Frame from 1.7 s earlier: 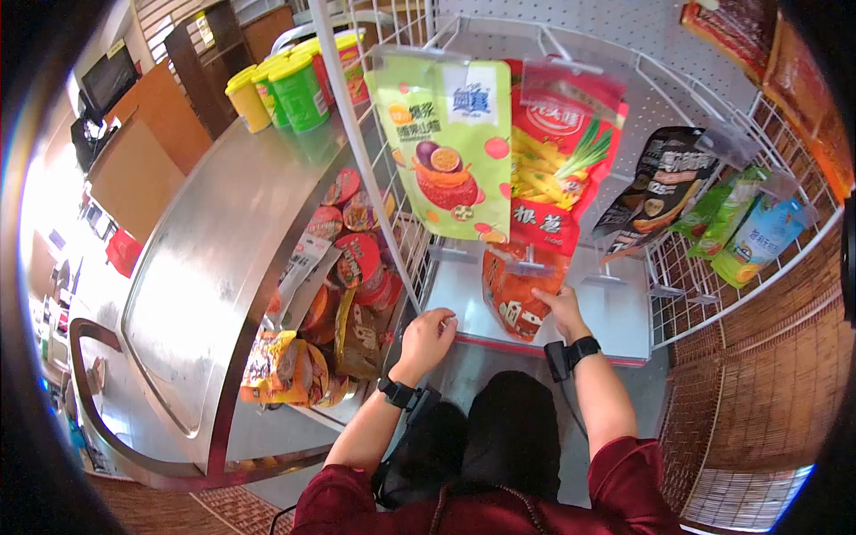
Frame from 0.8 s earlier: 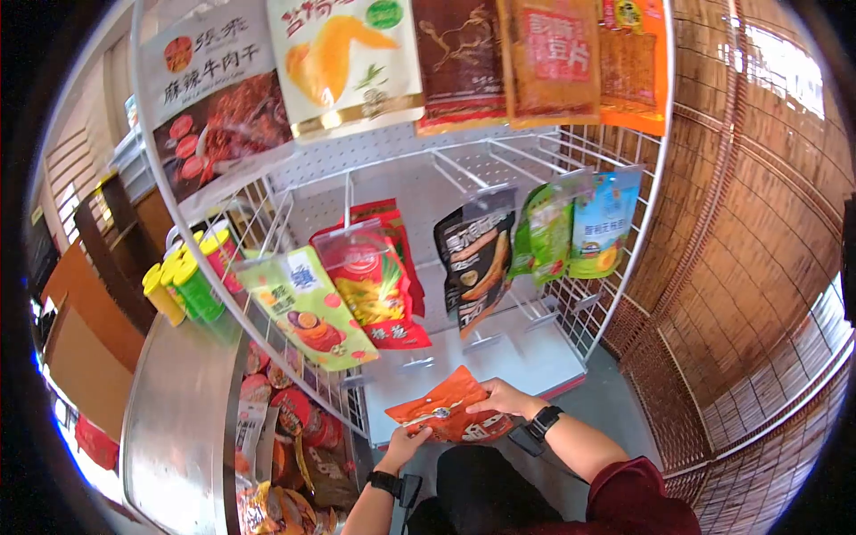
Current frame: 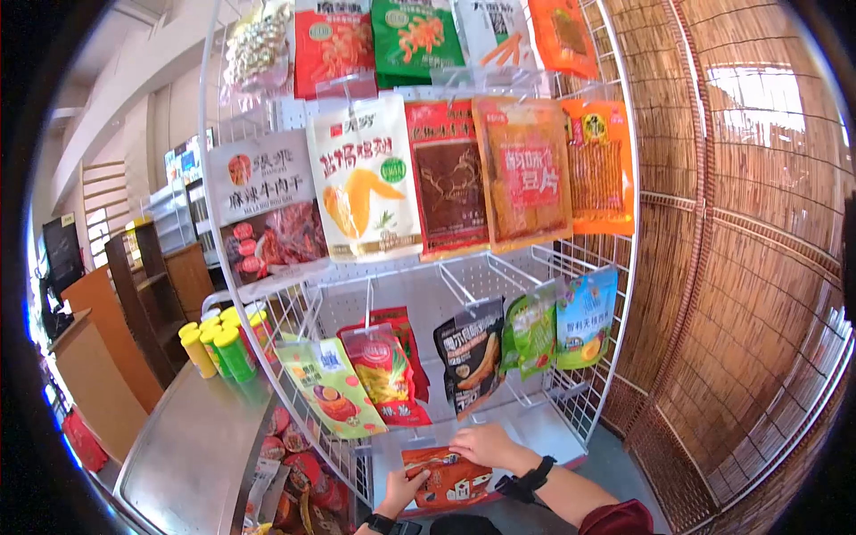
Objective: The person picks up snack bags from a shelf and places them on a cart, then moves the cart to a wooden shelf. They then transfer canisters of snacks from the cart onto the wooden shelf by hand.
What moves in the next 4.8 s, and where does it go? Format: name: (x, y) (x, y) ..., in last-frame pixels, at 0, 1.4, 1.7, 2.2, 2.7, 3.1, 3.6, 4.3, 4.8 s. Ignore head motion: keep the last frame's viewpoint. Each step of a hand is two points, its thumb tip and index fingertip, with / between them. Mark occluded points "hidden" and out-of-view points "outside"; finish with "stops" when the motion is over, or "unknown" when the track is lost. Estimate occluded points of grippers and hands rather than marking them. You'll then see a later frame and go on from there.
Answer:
orange snack pouch: (448, 477) (457, 461) (473, 445) (474, 442) (471, 437) stops
olive-brown snack pouch: (323, 530) (323, 530) (323, 530) (323, 530) (323, 530) (323, 530) (329, 519) (422, 480) (431, 464)
left hand: (426, 473)/(426, 467) (442, 461)/(444, 458) (460, 447)/(461, 445) (461, 442)/(461, 442) (456, 444)/(450, 439) (347, 494)/(344, 491) (317, 523)/(315, 526) (396, 470)/(391, 474) (407, 449)/(403, 445)
right hand: (453, 451)/(454, 445) (478, 447)/(480, 439) (496, 430)/(499, 421) (495, 425)/(498, 418) (492, 421)/(496, 414) (499, 437)/(502, 433) (496, 471)/(495, 470) (425, 456)/(424, 456) (440, 440)/(440, 437)

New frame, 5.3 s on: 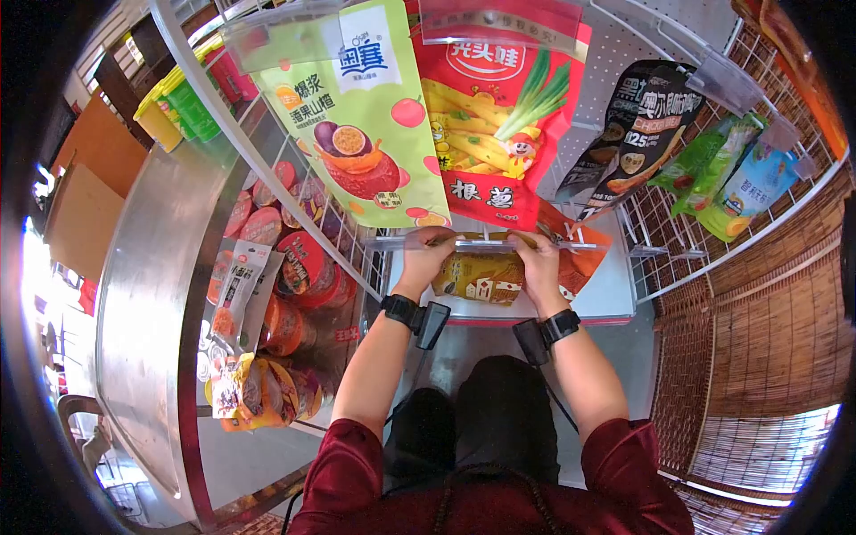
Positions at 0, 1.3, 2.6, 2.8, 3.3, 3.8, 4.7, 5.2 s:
olive-brown snack pouch: (479, 273) (496, 256) stops
white snack bag with pink label: (238, 290) (253, 283) (309, 294) (383, 332) (465, 275) (440, 348) (467, 316) (470, 325)
white snack bag with green label: (261, 301) (268, 288) hidden hidden hidden (506, 288) (524, 252) (484, 315)
left hand: (459, 240)/(455, 237) (262, 323)/(234, 314) (312, 344)/(306, 322) (348, 349)/(341, 326) (463, 367)/(405, 307) (440, 384)/(409, 330) (458, 401)/(459, 356) (464, 369)/(458, 349)
right hand: (511, 239)/(511, 232) (541, 308)/(539, 303) (522, 330)/(516, 311) (468, 349)/(462, 297) (482, 361)/(511, 312) (487, 375)/(521, 309) (502, 398)/(503, 344) (508, 377)/(506, 349)

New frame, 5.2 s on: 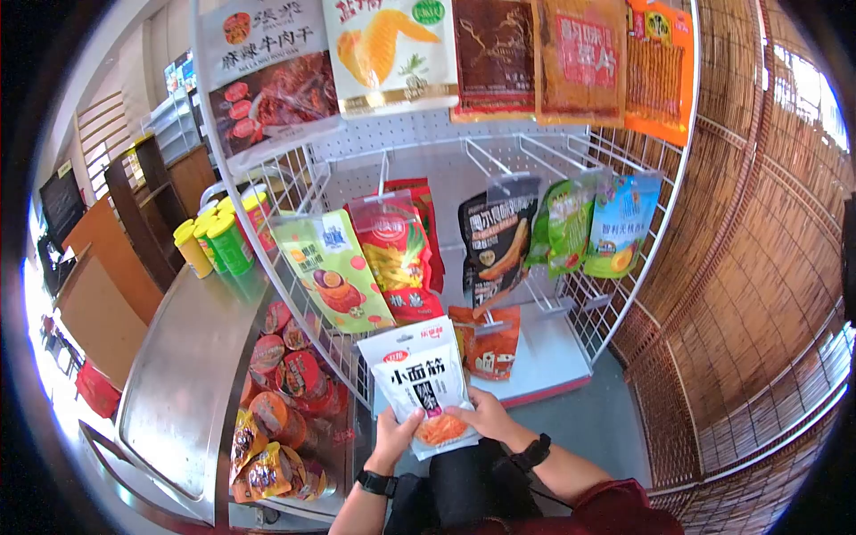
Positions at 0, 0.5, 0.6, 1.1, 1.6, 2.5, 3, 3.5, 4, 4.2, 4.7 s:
white snack bag with pink label: (421, 387) (429, 409) (433, 416) (438, 412) (487, 366) hidden hidden outside outside outside outside
white snack bag with green label: (435, 384) hidden hidden hidden hidden hidden outside outside outside outside hidden
left hand: (420, 412)/(415, 403) (422, 422)/(421, 415) (423, 423)/(423, 419) (425, 405)/(424, 395) (473, 331)/(470, 327) outside/(513, 33) unknown
right hand: (448, 409)/(445, 394) (453, 442)/(446, 418) (458, 445)/(447, 421) (463, 437)/(452, 401) (503, 369)/(492, 347) unknown

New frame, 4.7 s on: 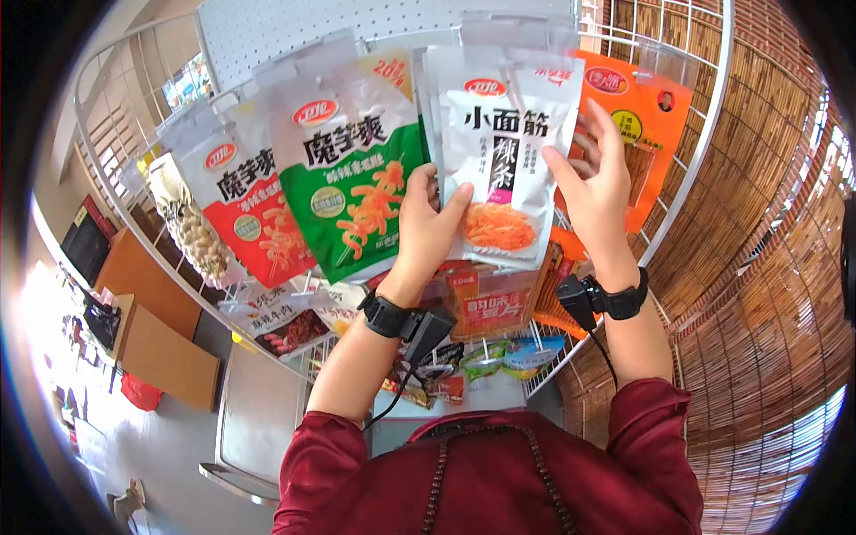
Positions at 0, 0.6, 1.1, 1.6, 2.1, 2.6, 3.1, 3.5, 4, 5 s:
white snack bag with pink label: (506, 160) (511, 155) (517, 164) (491, 197) (482, 189) (432, 180) (415, 184) (365, 188) (472, 175) (303, 316)
white snack bag with green label: hidden hidden hidden hidden (538, 195) (503, 175) (524, 195) (448, 165) (532, 195) (365, 303)
left hand: (463, 186)/(446, 168) (408, 316)/(401, 280) (317, 432)/(318, 419) (391, 338)/(389, 296) (432, 271)/(435, 224) (357, 248)/(380, 216) (351, 248)/(376, 214) (357, 246)/(379, 221) (435, 239)/(442, 226) (332, 361)/(336, 322)
right hand: (547, 152)/(593, 104) (517, 204)/(547, 179) (540, 225)/(553, 215) (540, 257)/(525, 250) (568, 223)/(556, 211) (523, 210)/(545, 188) (527, 241)/(531, 236) (443, 310)/(451, 250) (516, 237)/(518, 194) (420, 382)/(391, 360)

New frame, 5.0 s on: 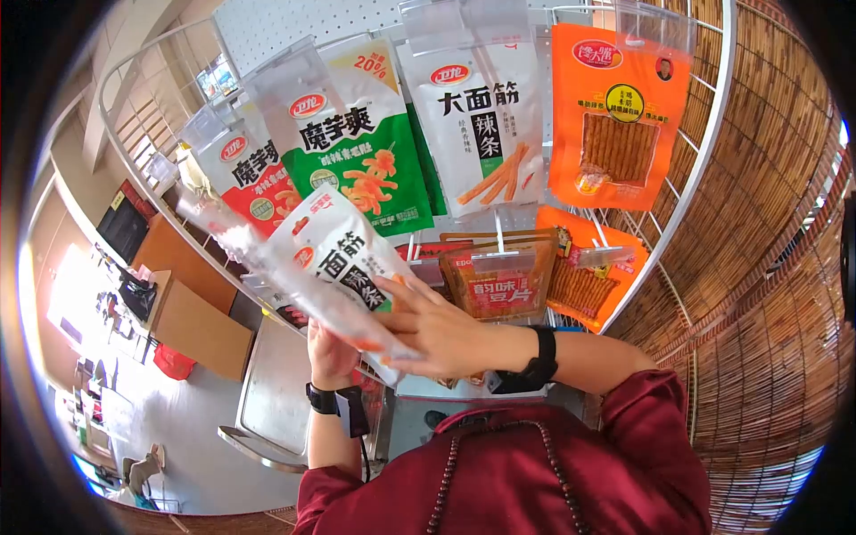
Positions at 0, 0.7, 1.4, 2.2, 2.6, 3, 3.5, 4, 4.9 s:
white snack bag with pink label: (301, 288) (338, 228) (447, 180) (473, 147) (420, 153) (396, 162) (361, 148) (368, 147) (371, 154)
white snack bag with green label: (354, 278) (496, 141) (529, 126) (504, 136) (495, 140) (466, 164) (428, 159) (420, 161) (433, 156)
left hand: (321, 330)/(332, 296) (348, 289)/(359, 263) (415, 249)/(425, 238) (438, 194)/(415, 177) (368, 174)/(387, 176) (395, 201)/(425, 191) (361, 189)/(380, 181) (356, 194)/(388, 183) (369, 191)/(393, 178)
right hand: (402, 357)/(373, 333) (528, 164)/(539, 111) (524, 164)/(536, 127) (511, 164)/(529, 130) (539, 179)/(536, 172) (485, 227)/(475, 194) (488, 208)/(490, 181) (483, 232)/(467, 197) (595, 173)/(589, 142)

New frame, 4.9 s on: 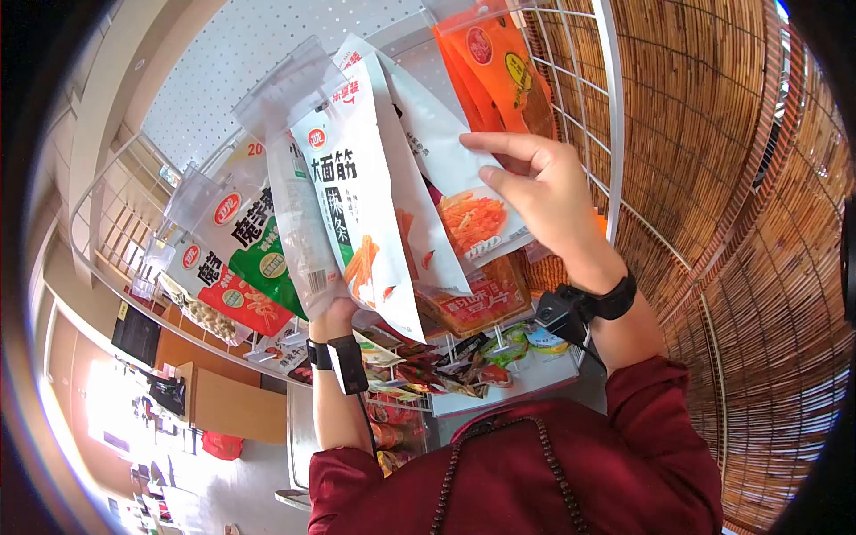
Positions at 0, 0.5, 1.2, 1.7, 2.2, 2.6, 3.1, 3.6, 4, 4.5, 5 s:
white snack bag with pink label: (302, 221) (300, 213) (322, 225) (337, 243) (314, 243) (345, 244) (384, 187) (395, 174) (414, 181) stops
white snack bag with green label: (358, 201) (363, 202) (367, 180) (371, 169) (351, 169) (351, 169) hidden hidden hidden hidden hidden
left hand: (311, 255)/(331, 234) (319, 256)/(335, 236) (340, 254)/(343, 241) (330, 261)/(342, 253) (311, 308)/(327, 310) (334, 299)/(344, 308) (340, 248)/(352, 257) (364, 243)/(366, 253) (364, 333)/(359, 331) (381, 434)/(380, 434) (384, 489)/(382, 489)
right hand: (484, 173)/(467, 142) (474, 185)/(458, 156) (430, 233)/(428, 217) (436, 225)/(447, 172) (374, 300)/(357, 211) (352, 269)/(349, 170) (369, 179)/(385, 85) (404, 218)/(394, 150) (444, 267)/(446, 214) (446, 354)/(442, 344) (525, 465)/(528, 463)

